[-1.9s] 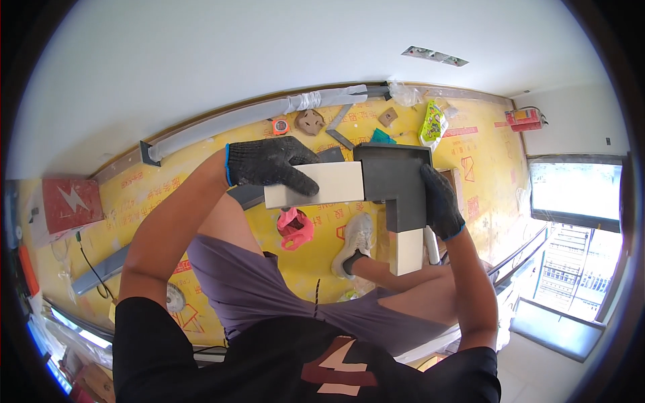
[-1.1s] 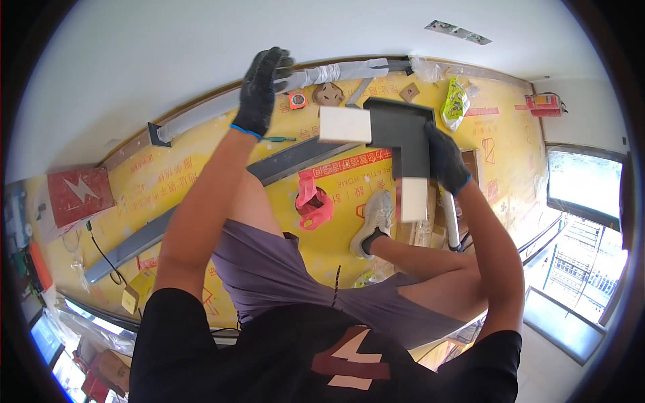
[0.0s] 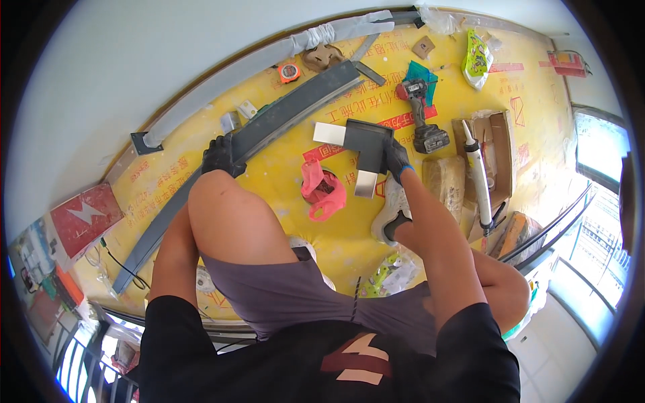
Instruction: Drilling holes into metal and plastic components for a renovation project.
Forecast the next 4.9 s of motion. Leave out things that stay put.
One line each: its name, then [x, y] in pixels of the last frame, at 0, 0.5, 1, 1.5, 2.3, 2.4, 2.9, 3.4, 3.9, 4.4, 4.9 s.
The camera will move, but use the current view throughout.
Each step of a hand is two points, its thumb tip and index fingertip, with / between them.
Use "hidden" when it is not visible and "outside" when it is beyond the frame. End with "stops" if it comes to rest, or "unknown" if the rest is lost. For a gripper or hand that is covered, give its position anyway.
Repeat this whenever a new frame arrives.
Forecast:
dark gray L-shaped corner connector: [370, 141] [363, 137] [362, 138] [362, 138] [362, 138] [362, 138] [362, 138] [362, 138] [348, 134] [359, 134] [364, 130]
pink plastic bag of screws: [322, 190] [322, 190] [321, 193] [308, 189] [317, 191] [311, 188] [308, 185] [314, 192] [325, 194] stops
left hand: [241, 167]/[229, 134] [247, 150]/[251, 124] [300, 175]/[296, 162] [286, 175]/[298, 161] [308, 181]/[311, 174] [303, 181]/[308, 175] [290, 186]/[296, 183] [294, 179]/[298, 170] [323, 127]/[323, 129] [335, 139]/[332, 140] [359, 156]/[362, 160]
right hand: [385, 134]/[381, 136] [382, 129]/[387, 132] [330, 186]/[343, 177] [315, 197]/[311, 183] [314, 190]/[315, 188] [307, 186]/[311, 183] [309, 189]/[312, 190] [322, 188]/[321, 187] [353, 135]/[353, 132] [360, 140]/[363, 137] [362, 162]/[369, 153]

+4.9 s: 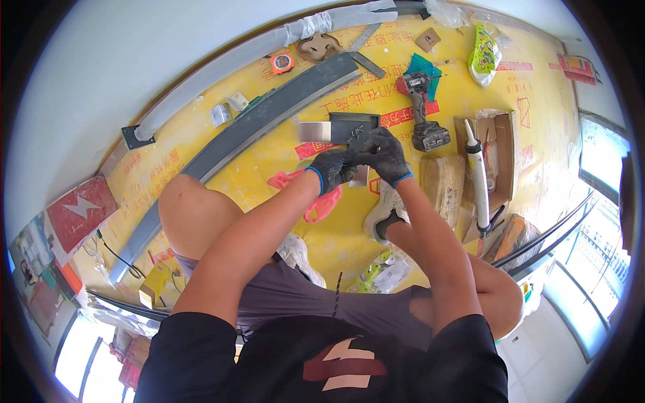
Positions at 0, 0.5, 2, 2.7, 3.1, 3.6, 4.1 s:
shiny rectangular metal insert: [314, 131] [314, 131] [301, 137] [306, 137] stops
left hand: [355, 151]/[357, 155] [330, 135]/[331, 137] [283, 140]/[283, 141] [288, 143]/[291, 142] [307, 142]/[306, 142] [294, 128]/[292, 127] [346, 136]/[349, 129]
right hand: [357, 157]/[365, 148] [412, 108]/[417, 93] [368, 129]/[374, 126] [372, 130]/[377, 128] [367, 131]/[371, 129] [373, 111]/[382, 106] [387, 113]/[392, 109]

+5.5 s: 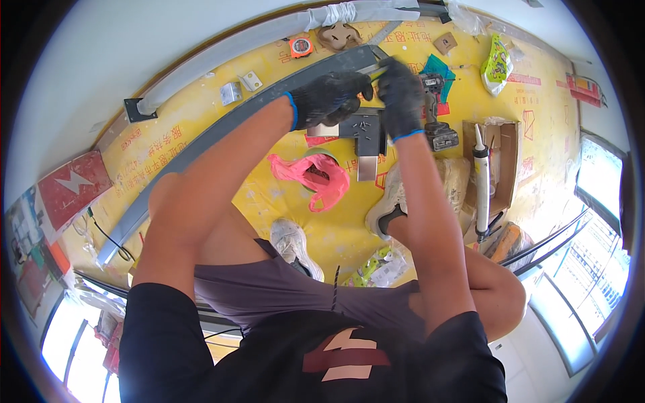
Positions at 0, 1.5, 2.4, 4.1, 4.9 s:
dark gray L-shaped corner connector: [366, 127] [366, 127] [366, 127] [366, 127] [353, 124]
shiny rectangular metal insert: [322, 130] [332, 125] [332, 124] [317, 125] [305, 128]
green marker pen: [373, 73] [354, 139] [381, 122] [402, 137] [385, 127]
left hand: [362, 92]/[368, 97] [336, 139]/[330, 116] [336, 137]/[329, 109] [307, 135]/[308, 115] [291, 137]/[286, 122]
right hand: [388, 59]/[377, 65] [353, 147]/[353, 143] [384, 124]/[381, 121] [394, 136]/[396, 133] [372, 128]/[383, 119]

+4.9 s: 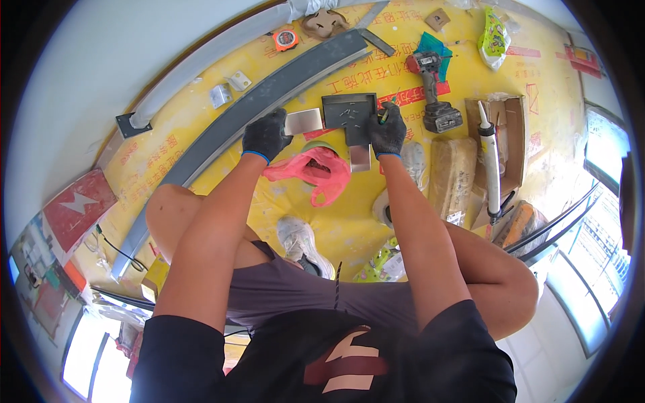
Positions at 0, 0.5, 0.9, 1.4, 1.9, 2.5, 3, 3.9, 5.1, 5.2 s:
shiny rectangular metal insert: [302, 122] [321, 109] [328, 115] [331, 114] [330, 116] [329, 114] [302, 119] [313, 122] [307, 123] [307, 123]
green marker pen: [386, 114] [385, 115] [385, 115] [385, 115] [385, 116] [384, 115] [383, 115] [388, 115] [359, 65] [352, 64]
left hand: [291, 133]/[283, 118] [305, 122]/[299, 104] [311, 125]/[305, 110] [312, 122]/[308, 108] [312, 122]/[308, 109] [310, 125]/[306, 110] [283, 132]/[280, 114] [301, 132]/[295, 118] [309, 94]/[309, 90] [315, 92]/[310, 90]
right hand: [373, 115]/[384, 105] [374, 116]/[385, 105] [374, 115]/[384, 105] [373, 115]/[383, 104] [373, 116]/[383, 106] [372, 116]/[383, 105] [372, 116]/[382, 105] [380, 116]/[386, 103] [373, 55]/[359, 58] [367, 56]/[352, 59]

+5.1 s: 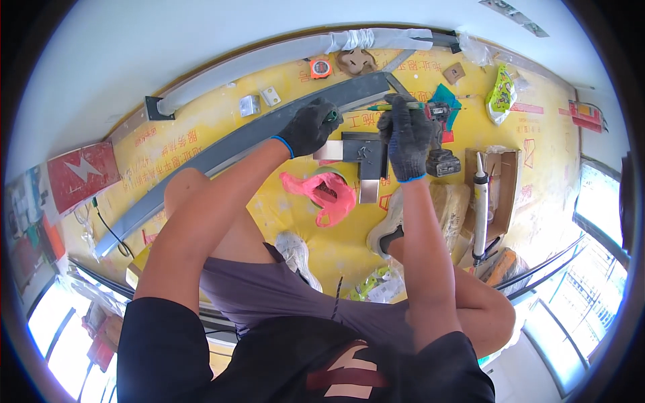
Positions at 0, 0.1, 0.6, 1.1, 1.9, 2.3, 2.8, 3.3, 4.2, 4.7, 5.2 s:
pink plastic bag of screws: [326, 195] [326, 195] [326, 195] [326, 195] [326, 195] [330, 194] [294, 177] [287, 172] stops
green marker pen: [388, 107] [384, 105] [374, 109] [372, 126] [297, 111] [294, 119] stops
black and red cordless drill: [438, 139] [438, 139] [438, 139] [438, 139] [438, 139] [438, 139] [439, 131] [445, 136] [438, 246] [434, 250] [434, 244]
left hand: [334, 122]/[335, 119] [340, 121]/[336, 119] [351, 126]/[350, 114] [364, 138]/[361, 132] [328, 136]/[324, 113] [317, 180]/[325, 164] [290, 159]/[294, 144] [361, 148]/[357, 144] [395, 165]/[399, 162] [378, 159]/[393, 171] [384, 164]/[389, 173]
right hand: [399, 100]/[386, 100] [394, 100]/[381, 100] [363, 108]/[360, 120] [374, 121]/[375, 132] [366, 167]/[393, 161] [371, 178]/[379, 179] [425, 135]/[437, 121] [435, 134]/[452, 126] [423, 246]/[429, 233] [409, 261]/[419, 254] [424, 245]/[424, 243]

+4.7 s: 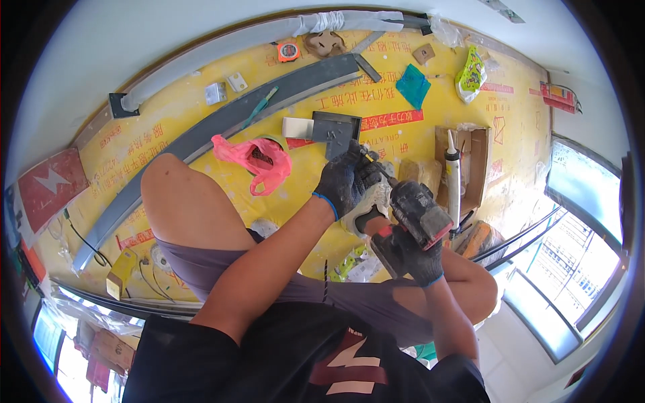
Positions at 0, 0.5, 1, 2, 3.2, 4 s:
black and red cordless drill: [413, 228] [412, 222] [386, 180] [366, 149] [366, 139] [366, 142]
left hand: [351, 141]/[366, 152] [357, 145]/[362, 154] [333, 135]/[343, 131] [329, 124]/[338, 116] [331, 138]/[285, 129] [333, 139]/[287, 130]
right hand: [388, 240]/[397, 232] [402, 223]/[401, 221] [374, 181]/[375, 161] [356, 154]/[358, 147] [358, 143]/[354, 130] [360, 146]/[359, 137]

